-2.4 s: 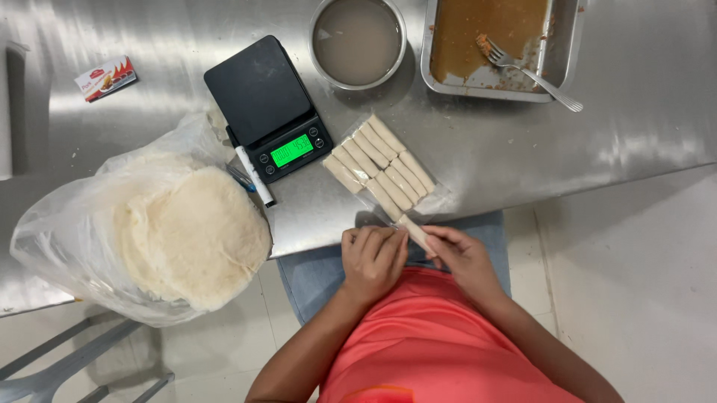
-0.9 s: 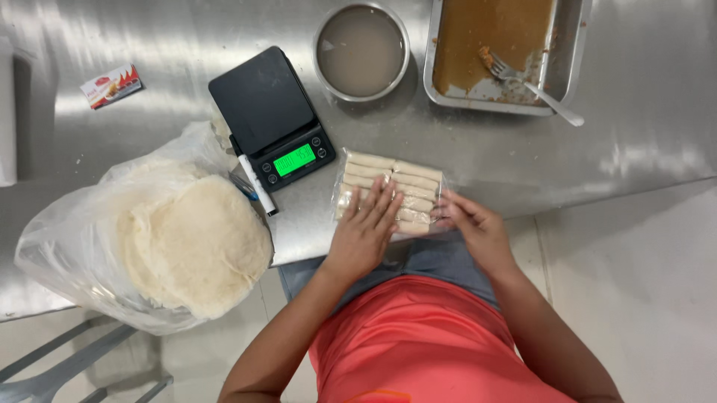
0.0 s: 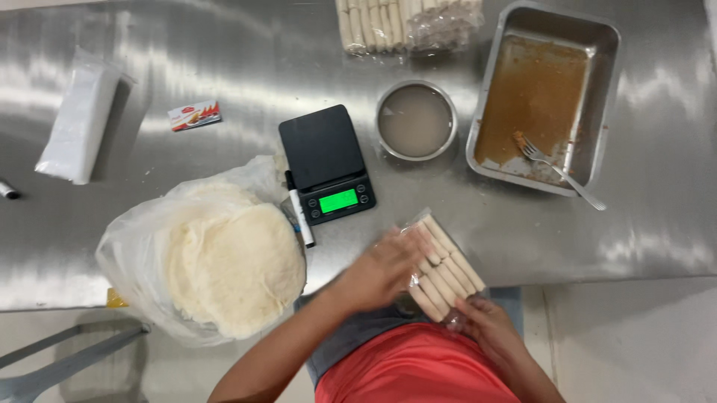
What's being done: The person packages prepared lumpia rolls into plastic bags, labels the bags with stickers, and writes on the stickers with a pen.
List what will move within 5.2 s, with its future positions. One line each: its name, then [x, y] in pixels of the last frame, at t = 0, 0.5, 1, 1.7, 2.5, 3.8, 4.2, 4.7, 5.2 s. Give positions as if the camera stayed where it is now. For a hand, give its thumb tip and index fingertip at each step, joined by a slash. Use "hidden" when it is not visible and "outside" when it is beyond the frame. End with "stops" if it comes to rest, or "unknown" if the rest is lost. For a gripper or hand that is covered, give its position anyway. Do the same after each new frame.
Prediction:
plastic pack of lumpia rolls: [441, 266] [442, 230] outside hidden hidden hidden hidden hidden hidden
stack of red and white stickers: [195, 115] [213, 111] [210, 112] [410, 234] [394, 249] [407, 250] [419, 255] [409, 252] [418, 258]
left hand: [411, 267]/[428, 247] [203, 119]/[200, 85] [210, 123]/[194, 90] [427, 224]/[420, 223] [410, 250]/[396, 241] [423, 251]/[417, 243] [433, 251]/[424, 248] [423, 253]/[419, 247] [434, 257]/[422, 247]
right hand: [456, 298]/[457, 310] [466, 206]/[480, 221] [384, 31]/[380, 27] [417, 248]/[431, 224] [447, 237]/[455, 236] [458, 243]/[459, 240] [443, 255]/[447, 242] [466, 244]/[471, 242] [443, 254]/[446, 250]

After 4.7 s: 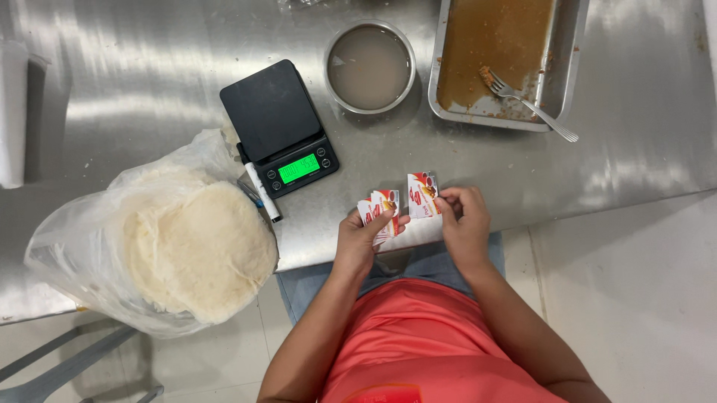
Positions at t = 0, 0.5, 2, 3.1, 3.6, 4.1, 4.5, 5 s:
stack of red and white stickers: [380, 213] [391, 217] [390, 216] [255, 159] [32, 183] outside outside outside
small stack of red and white stickers: [422, 194] [420, 186] [420, 186] [421, 197] [421, 196] [434, 194] [438, 187] [409, 186]
left hand: [395, 211]/[391, 205] [407, 214]/[395, 206] [403, 210]/[396, 203] [273, 146]/[272, 147] [62, 160]/[35, 157] outside outside [347, 235]/[348, 210]
right hand: [438, 196]/[443, 193] [415, 209]/[418, 205] [414, 210]/[416, 206] [432, 195]/[444, 188] [436, 188]/[443, 185] [430, 208]/[454, 177] [431, 213]/[451, 182] [408, 217]/[429, 166]

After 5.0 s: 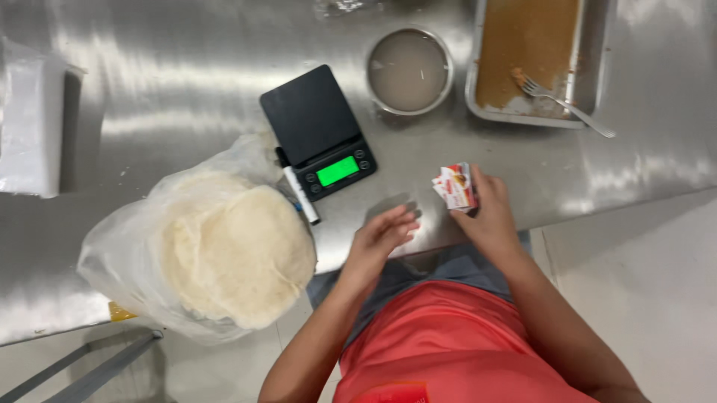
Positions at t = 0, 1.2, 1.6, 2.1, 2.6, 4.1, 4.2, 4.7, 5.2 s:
small stack of red and white stickers: [455, 186] [450, 257] [460, 235] [471, 176] stops
ballpoint pen: hidden hidden hidden hidden [286, 192] [551, 181] [556, 180] [562, 190] [556, 197]
blue pen cap: hidden hidden hidden hidden [283, 192] [381, 193] stops
plastic bag of lumpia wrappers: [213, 246] [213, 246] [213, 246] [213, 246] [213, 246] [213, 246] [217, 247] [211, 239] [221, 227]
left hand: [402, 231]/[399, 208] [471, 231]/[466, 223] [461, 251]/[454, 235] [288, 194]/[280, 196] [297, 197]/[284, 196] [335, 220]/[308, 208] [300, 233]/[248, 233] [228, 229]/[192, 218] [237, 226]/[204, 225]
right hand: [453, 215]/[474, 166] [446, 272]/[437, 214] [452, 235]/[442, 225] [489, 171]/[483, 162] [476, 189]/[478, 168] [605, 166]/[533, 172] [583, 160]/[533, 171] [553, 163]/[535, 176] [546, 170]/[530, 176]

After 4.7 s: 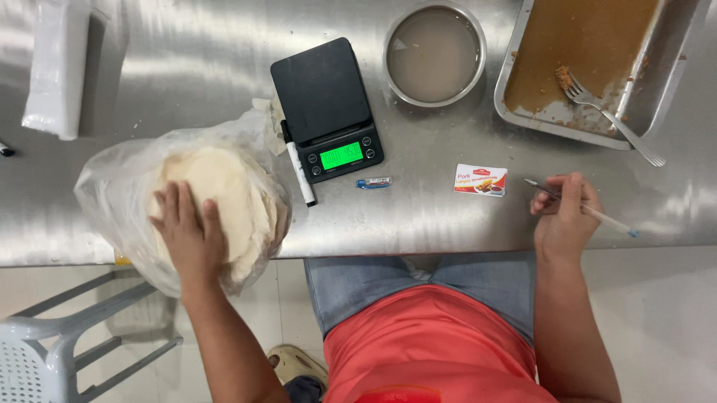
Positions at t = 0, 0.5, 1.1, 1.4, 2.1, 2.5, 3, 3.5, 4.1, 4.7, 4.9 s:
small stack of red and white stickers: [481, 180] [481, 180] [481, 180] [480, 177] [457, 202] [457, 201] [458, 201] [458, 199] [466, 207] stops
red and white sticker: hidden hidden hidden hidden hidden hidden hidden hidden [441, 190] [405, 166] [398, 167]
ballpoint pen: [580, 207] [572, 214] [563, 216] [563, 204] [519, 221] [521, 220] [524, 223] [519, 220] [553, 214] [548, 216] [546, 214]
plastic bag of lumpia wrappers: [193, 207] [203, 197] stops
left hand: [206, 201]/[176, 184] [219, 198]/[186, 192] [371, 152]/[378, 137] [490, 198]/[497, 183] [470, 218]/[475, 206] [469, 219]/[476, 205] [466, 217]/[477, 204] [467, 215]/[477, 204] [435, 198]/[443, 190] [420, 179]/[413, 168] [443, 205]/[440, 187]
right hand: [576, 175]/[552, 186] [566, 182]/[547, 186] [547, 177]/[535, 184] [533, 165]/[526, 177] [480, 183]/[484, 202] [478, 183]/[484, 201] [486, 184]/[488, 203] [486, 183]/[488, 203] [523, 182]/[514, 200] [518, 182]/[507, 197] [517, 181]/[506, 196]

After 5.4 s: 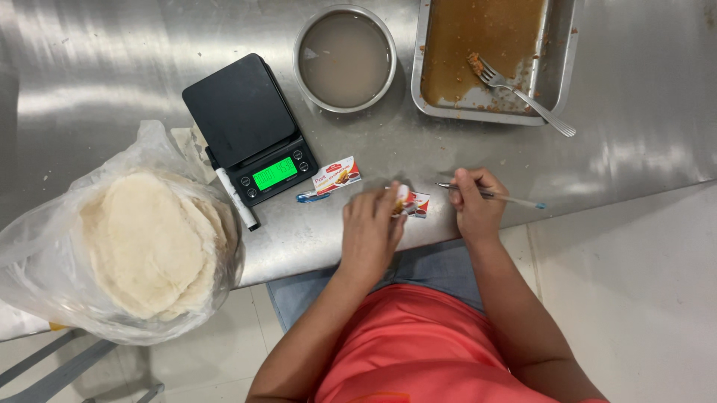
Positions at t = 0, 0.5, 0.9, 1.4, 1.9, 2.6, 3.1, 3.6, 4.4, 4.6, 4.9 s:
red and white sticker: [402, 198] [409, 205] [408, 204] [407, 204] [408, 204] [416, 207] [336, 175] stops
ballpoint pen: [491, 195] [475, 218] [469, 221] [468, 224] [469, 222] [501, 202] [499, 205] [471, 225] stops
left hand: [403, 218]/[399, 185] [419, 219]/[419, 210] [418, 217]/[419, 207] [417, 215]/[418, 207] [414, 218]/[418, 208] [411, 212]/[417, 204] [364, 197]/[360, 187] [420, 224]/[418, 213] [415, 221]/[418, 213] stops
right hand: [459, 169]/[453, 183] [435, 190]/[441, 204] [429, 190]/[433, 204] [429, 192]/[435, 207] [435, 189]/[438, 206] [473, 175]/[468, 193] [470, 175]/[466, 198] [432, 197]/[435, 211] [431, 196]/[434, 212] [437, 194]/[437, 212] [436, 193]/[438, 212]

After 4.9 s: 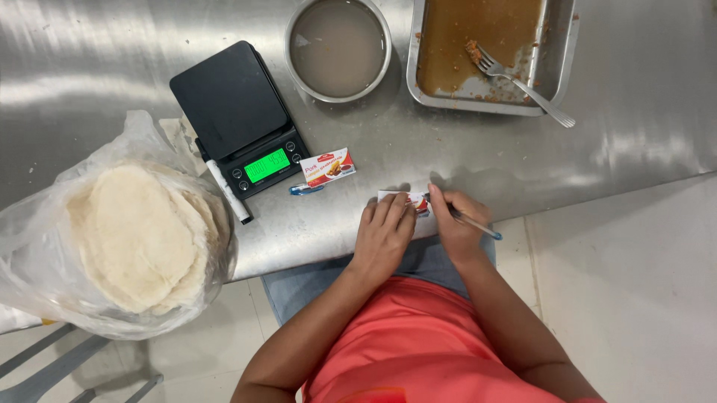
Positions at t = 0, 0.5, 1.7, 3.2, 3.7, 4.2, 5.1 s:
red and white sticker: [403, 203] [408, 209] [333, 177] [333, 177] hidden hidden hidden
red and white sticker: hidden hidden [403, 205] [406, 204] [328, 169] stops
ballpoint pen: [465, 217] [492, 205] [467, 216] [488, 203] [492, 202] [469, 211] [466, 214]
left hand: [413, 213]/[412, 207] [415, 221]/[414, 217] [412, 225]/[418, 213] [412, 226]/[420, 212] [364, 198]/[357, 191] [417, 221]/[416, 211] [412, 219]/[415, 208]
right hand: [433, 186]/[434, 205] [459, 176]/[454, 196] [427, 190]/[433, 206] [455, 175]/[453, 198] [457, 175]/[456, 197] [424, 187]/[431, 202] [422, 189]/[429, 203]

